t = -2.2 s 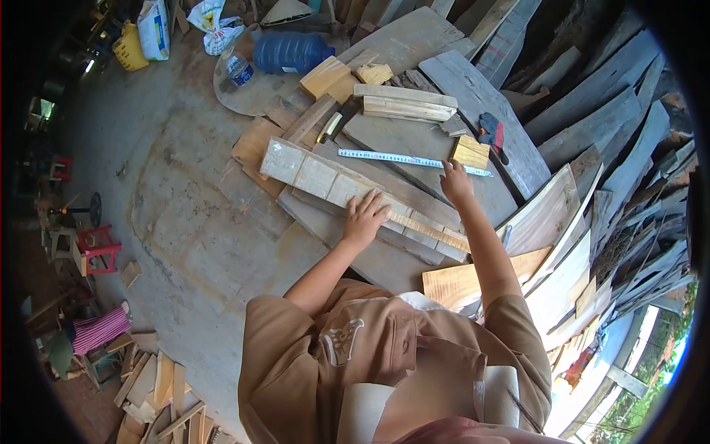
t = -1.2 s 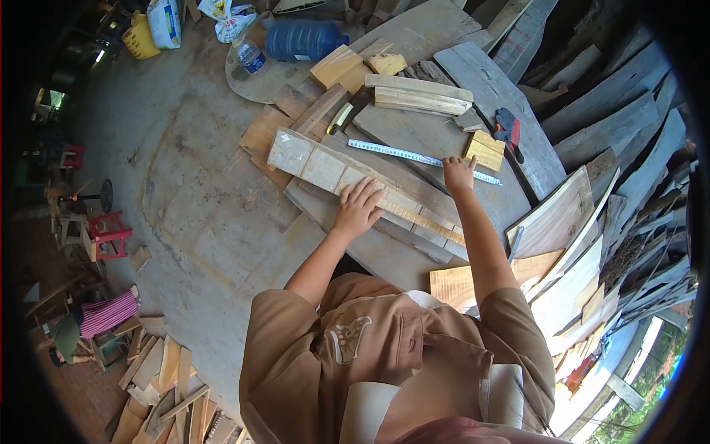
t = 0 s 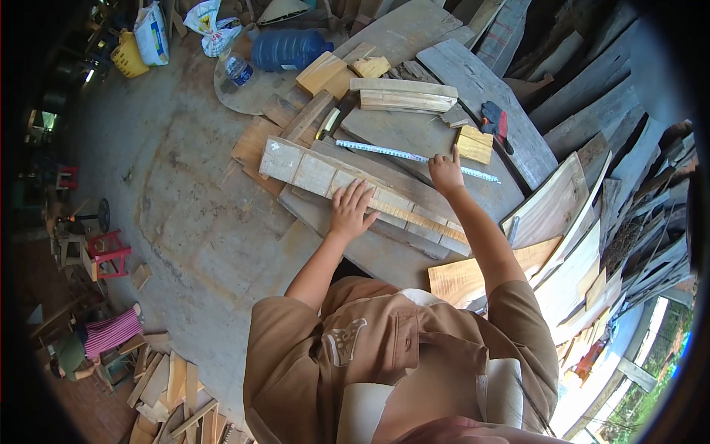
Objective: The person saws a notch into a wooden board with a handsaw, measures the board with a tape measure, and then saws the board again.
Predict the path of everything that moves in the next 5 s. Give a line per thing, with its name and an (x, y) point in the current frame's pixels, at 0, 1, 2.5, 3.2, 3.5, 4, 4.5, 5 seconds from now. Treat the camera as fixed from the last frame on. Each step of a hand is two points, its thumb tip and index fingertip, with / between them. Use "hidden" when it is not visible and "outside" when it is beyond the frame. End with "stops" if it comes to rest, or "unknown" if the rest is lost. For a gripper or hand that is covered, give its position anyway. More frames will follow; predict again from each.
white measuring tape strip: (419, 159) (421, 229) (416, 225) (416, 225) (418, 225) (418, 225) (418, 226) (411, 236)
left hand: (377, 213)/(371, 189) (308, 196)/(324, 200) (333, 201)/(324, 192) (352, 211)/(339, 195) (356, 216)/(338, 194) stops
right hand: (437, 169)/(436, 167) (439, 244)/(438, 239) (429, 237)/(428, 232) (432, 238)/(430, 233) (431, 237)/(429, 231) (434, 239)/(425, 223) (439, 239)/(438, 223) (487, 254)/(499, 246)

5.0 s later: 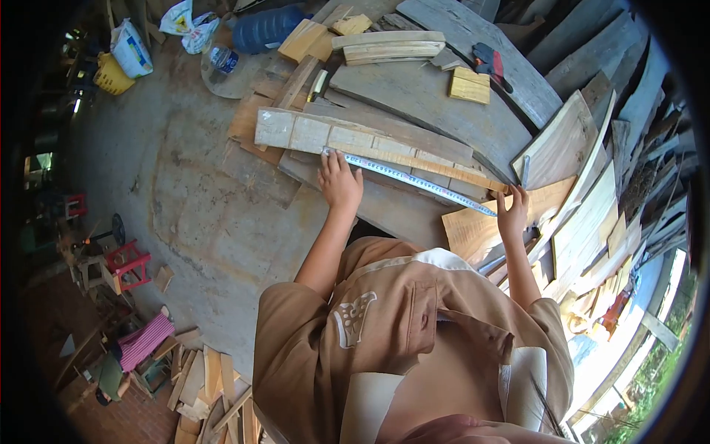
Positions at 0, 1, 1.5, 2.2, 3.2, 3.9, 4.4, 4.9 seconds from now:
white measuring tape strip: (417, 182) (434, 181) (430, 176) (440, 174) (433, 173) stops
right hand: (500, 193)/(512, 185) (509, 207)/(506, 208) (511, 190)/(509, 196) (520, 195)/(517, 198) (504, 193)/(507, 194) (508, 191)/(509, 198) (506, 185)/(508, 197) (504, 185)/(506, 196)

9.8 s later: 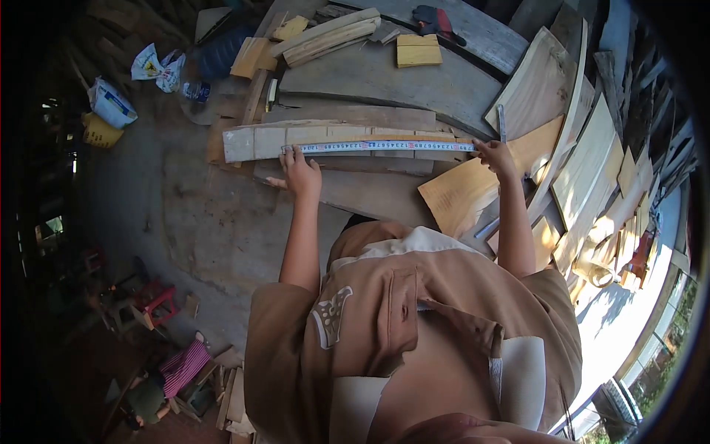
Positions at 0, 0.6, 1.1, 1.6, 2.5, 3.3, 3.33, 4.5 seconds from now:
white measuring tape strip: (383, 145) (379, 145) (378, 146) (380, 145) (398, 169) (428, 176) (427, 174) (409, 145)
left hand: (312, 162)/(295, 147) (310, 162)/(293, 148) (308, 163)/(293, 148) (309, 162)/(294, 149) (337, 212)/(322, 198) (332, 158)/(326, 143) (342, 157)/(336, 141) (450, 149)/(431, 146)
right hand: (472, 140)/(481, 153) (474, 139)/(483, 152) (475, 139)/(483, 152) (475, 141)/(481, 153) (495, 183)/(488, 189) (525, 195)/(513, 195) (521, 193)/(508, 193) (478, 153)/(476, 154)

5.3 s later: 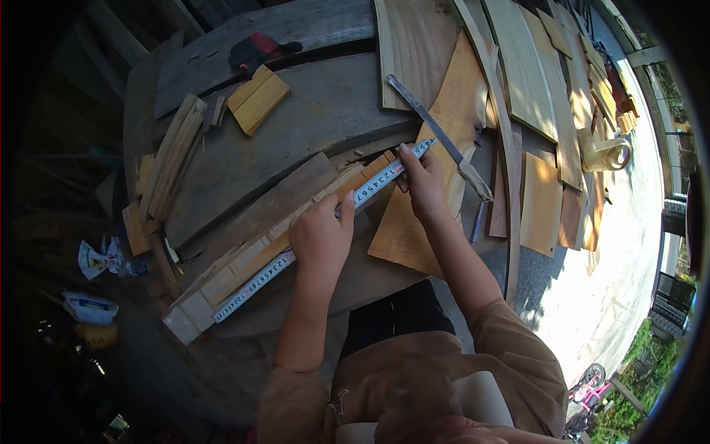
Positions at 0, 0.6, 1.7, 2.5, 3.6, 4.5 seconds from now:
left hand: (351, 194)/(337, 213) (352, 191)/(339, 212) (358, 190)/(333, 217) (358, 192)/(334, 217) (348, 195)/(324, 213) (359, 181)/(348, 173)
right hand: (404, 144)/(402, 155) (397, 150)/(395, 154) (394, 152)/(391, 151) (391, 152)/(391, 151) (390, 150)/(386, 146) (390, 150)/(388, 142)

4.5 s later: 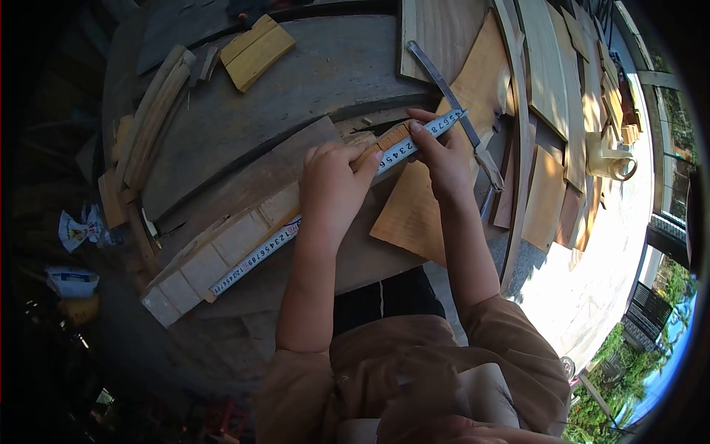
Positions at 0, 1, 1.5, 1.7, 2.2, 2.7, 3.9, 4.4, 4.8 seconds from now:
white measuring tape strip: (331, 198) (335, 193) (339, 193) (339, 193) (341, 192) (337, 193) (361, 225) (265, 167) (227, 149)
left hand: (375, 155)/(360, 145) (378, 157)/(365, 145) (378, 157)/(366, 142) (379, 158)/(366, 143) (379, 158)/(366, 143) (378, 156)/(365, 143) (362, 243)/(344, 189) (267, 194)/(246, 175) (236, 150)/(224, 138)
right hand: (414, 124)/(410, 114) (434, 158)/(456, 129) (415, 148)/(413, 126) (417, 144)/(412, 128) (429, 146)/(431, 127) (420, 118)/(412, 121) (460, 151)/(441, 156) (437, 175)/(434, 163) (427, 183)/(429, 170)

